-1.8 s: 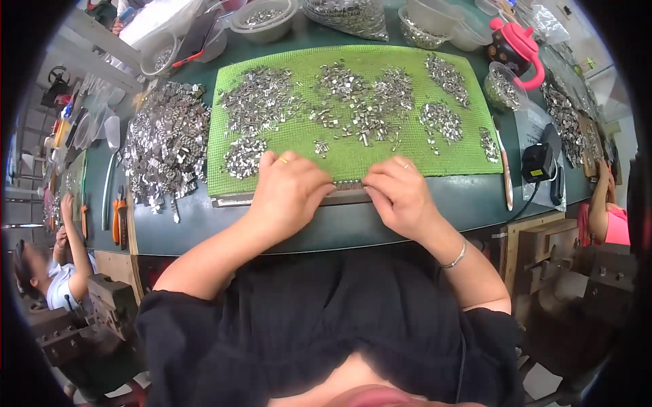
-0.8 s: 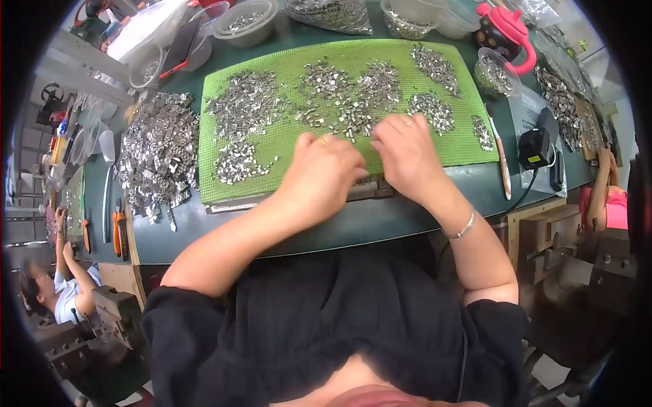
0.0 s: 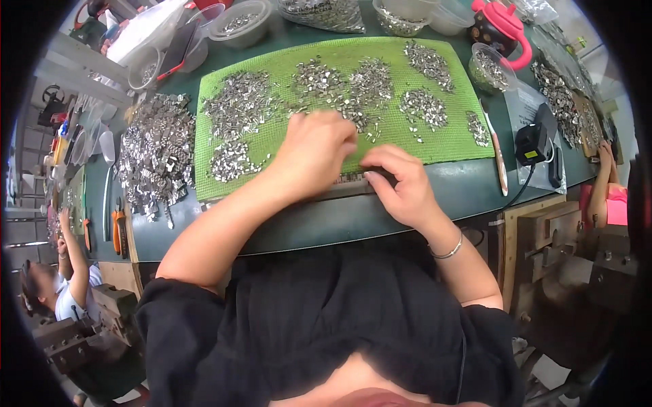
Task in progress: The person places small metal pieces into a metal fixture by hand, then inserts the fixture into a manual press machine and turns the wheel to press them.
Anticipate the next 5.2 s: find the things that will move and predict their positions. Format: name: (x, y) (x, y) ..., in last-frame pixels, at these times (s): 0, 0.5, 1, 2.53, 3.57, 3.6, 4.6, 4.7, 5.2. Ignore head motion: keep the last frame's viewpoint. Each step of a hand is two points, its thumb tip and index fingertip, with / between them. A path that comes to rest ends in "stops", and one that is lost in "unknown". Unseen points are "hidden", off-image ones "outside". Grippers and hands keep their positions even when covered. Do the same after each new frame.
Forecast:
dark metal slotted fixture: (344, 186) (344, 186) (329, 190) (339, 189) (345, 189) (347, 189) (341, 190) stops
long metal slide bar with end tab: (208, 205) (208, 205) (242, 200) (362, 187) (365, 188) (365, 188) hidden hidden hidden
left hand: (348, 148)/(346, 143) (335, 176)/(339, 171) (237, 210)/(224, 193) (355, 172)/(361, 155) (345, 189)/(344, 184) (345, 190)/(345, 185) (335, 211)/(343, 187) (332, 205)/(337, 183) (363, 129)/(363, 119)
right hand: (369, 175)/(367, 165) (368, 174)/(366, 168) (361, 173)/(361, 165) (389, 135)/(390, 139) (388, 180)/(386, 184) (386, 189)/(383, 193) (365, 191)/(367, 188) (364, 194)/(367, 191) (370, 214)/(363, 187)

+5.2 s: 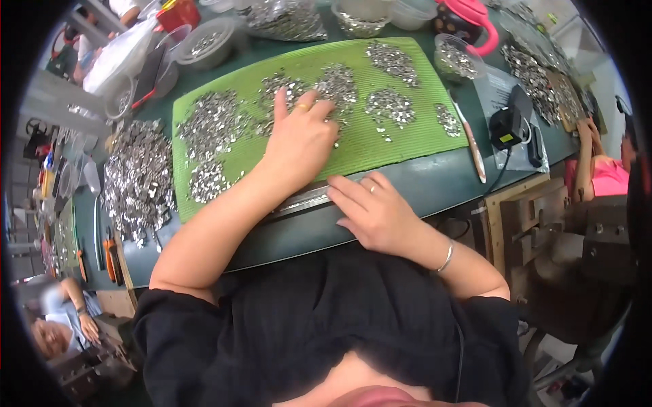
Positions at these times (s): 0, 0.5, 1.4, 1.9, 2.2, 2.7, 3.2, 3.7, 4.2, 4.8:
left hand: (330, 137)/(330, 127) (322, 141)/(327, 142) (335, 137)/(331, 136) (288, 170)/(286, 163) (307, 196)/(308, 189) (313, 200)/(314, 195) (311, 206)/(314, 199) (300, 217)/(298, 211) (303, 212)/(306, 205) (299, 207)/(300, 201)
right hand: (346, 220)/(335, 194) (395, 75)/(398, 74) (355, 184)/(351, 179) (349, 193)/(343, 188) (344, 194)/(343, 189) (345, 202)/(344, 192) (340, 195)/(342, 191) (327, 197)/(329, 191) (280, 150)/(277, 149) (274, 153)/(272, 152)

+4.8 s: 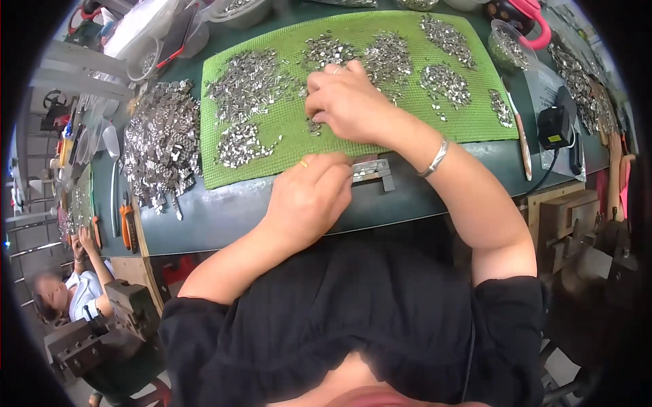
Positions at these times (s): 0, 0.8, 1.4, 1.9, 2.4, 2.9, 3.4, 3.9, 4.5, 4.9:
left hand: (343, 179)/(346, 172) (325, 142)/(321, 145) (332, 150)/(332, 153) (343, 178)/(344, 172) (348, 200)/(351, 176) (304, 137)/(319, 131) (302, 132)/(303, 127) (290, 170)/(291, 163) (305, 180)/(305, 173) (307, 193)/(306, 184)
right hand: (317, 119)/(316, 117) (354, 142)/(359, 132) (362, 154)/(369, 144) (395, 202)/(388, 174) (392, 195)/(386, 173) (349, 131)/(356, 134) (355, 169)/(357, 169) (357, 183)/(353, 176) (359, 191)/(347, 168) (359, 113)/(354, 63)

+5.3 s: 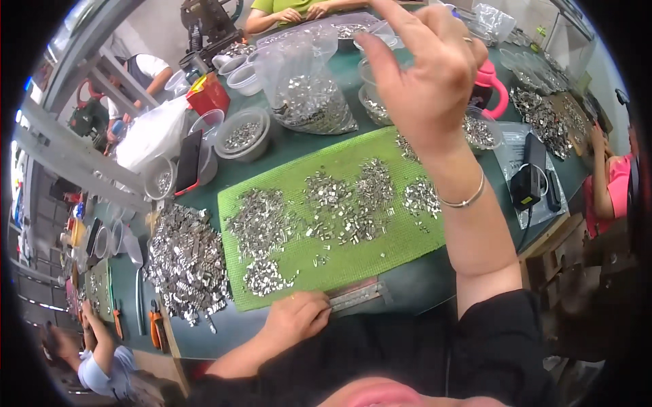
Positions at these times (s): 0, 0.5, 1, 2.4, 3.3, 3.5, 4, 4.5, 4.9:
left hand: (326, 310)/(325, 305) (327, 316)/(325, 313) (327, 314)/(326, 311) (322, 304)/(319, 301) (323, 303)/(323, 296) (316, 265)/(314, 255) (334, 304)/(331, 300) stops
right hand: (368, 52)/(375, 4) (356, 32)/(354, 0) (355, 35)/outside (338, 238)/(335, 241) (364, 259)/(362, 261) (362, 258)/(362, 258) (358, 295)/(357, 294) (355, 296)/(350, 291) (334, 252)/(334, 256)

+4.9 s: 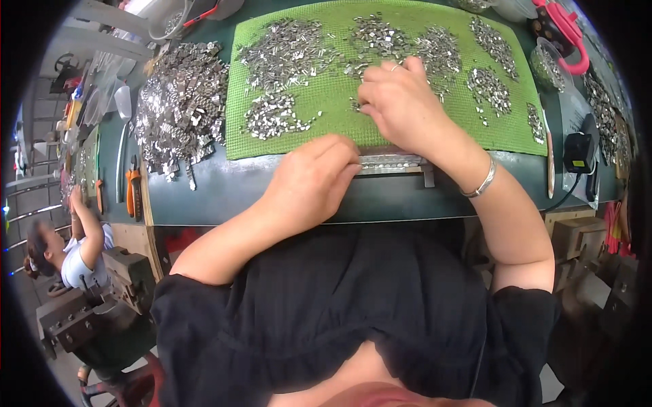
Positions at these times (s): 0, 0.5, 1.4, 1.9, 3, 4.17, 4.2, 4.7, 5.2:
dark metal slotted fixture: (375, 165) (375, 165) (375, 165) (375, 165) (375, 165) (375, 165) (375, 165) (473, 188) (574, 261)
long metal slide bar with end tab: hidden hidden hidden hidden hidden hidden hidden (484, 202) (573, 262)
left hand: (353, 169)/(352, 165) (353, 173)/(353, 166) (336, 106)/(338, 101) (337, 121)/(335, 116) (342, 129)/(344, 116) (341, 178)/(344, 146) (336, 176)/(334, 137) (422, 177)/(421, 150) (578, 236)/(589, 221)
right hand: (370, 103)/(369, 108) (394, 122)/(398, 122) (383, 162)/(385, 160) (384, 158)/(377, 147) (382, 116)/(391, 114) (427, 165)/(426, 140) (431, 176)/(429, 147) (487, 245)/(511, 207) (548, 284)/(558, 287)

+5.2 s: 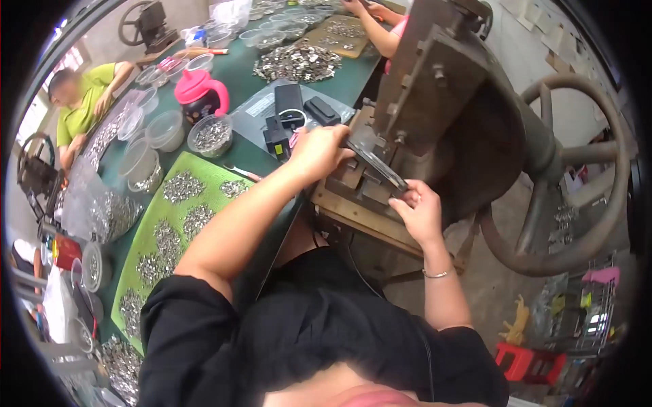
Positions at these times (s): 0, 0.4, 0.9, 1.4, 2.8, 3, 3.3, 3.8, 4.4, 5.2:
dark metal slotted fixture: (374, 165) (369, 153) (369, 156) (382, 151) (372, 143) (354, 143) (281, 178) (225, 319) (227, 289) (227, 306)
long metal slide bar with end tab: (377, 166) (372, 154) (369, 151) (381, 149) hidden hidden hidden (212, 329) (195, 344) (180, 372)
large iron press handwheel: (550, 173) (550, 173) (551, 170) (561, 173) hidden (533, 209) (533, 209) hidden hidden hidden
left hand: (352, 156)/(345, 137) (389, 193)/(347, 142) (359, 187)/(361, 147) (374, 177)/(376, 140) (382, 170)/(362, 145) (357, 163)/(339, 159) (273, 239)/(258, 235) (223, 340)/(204, 339) (220, 317)/(206, 311) (196, 328)/(191, 332)
right hand: (388, 201)/(399, 186) (523, 246)/(568, 248) (562, 242)/(579, 211) unknown

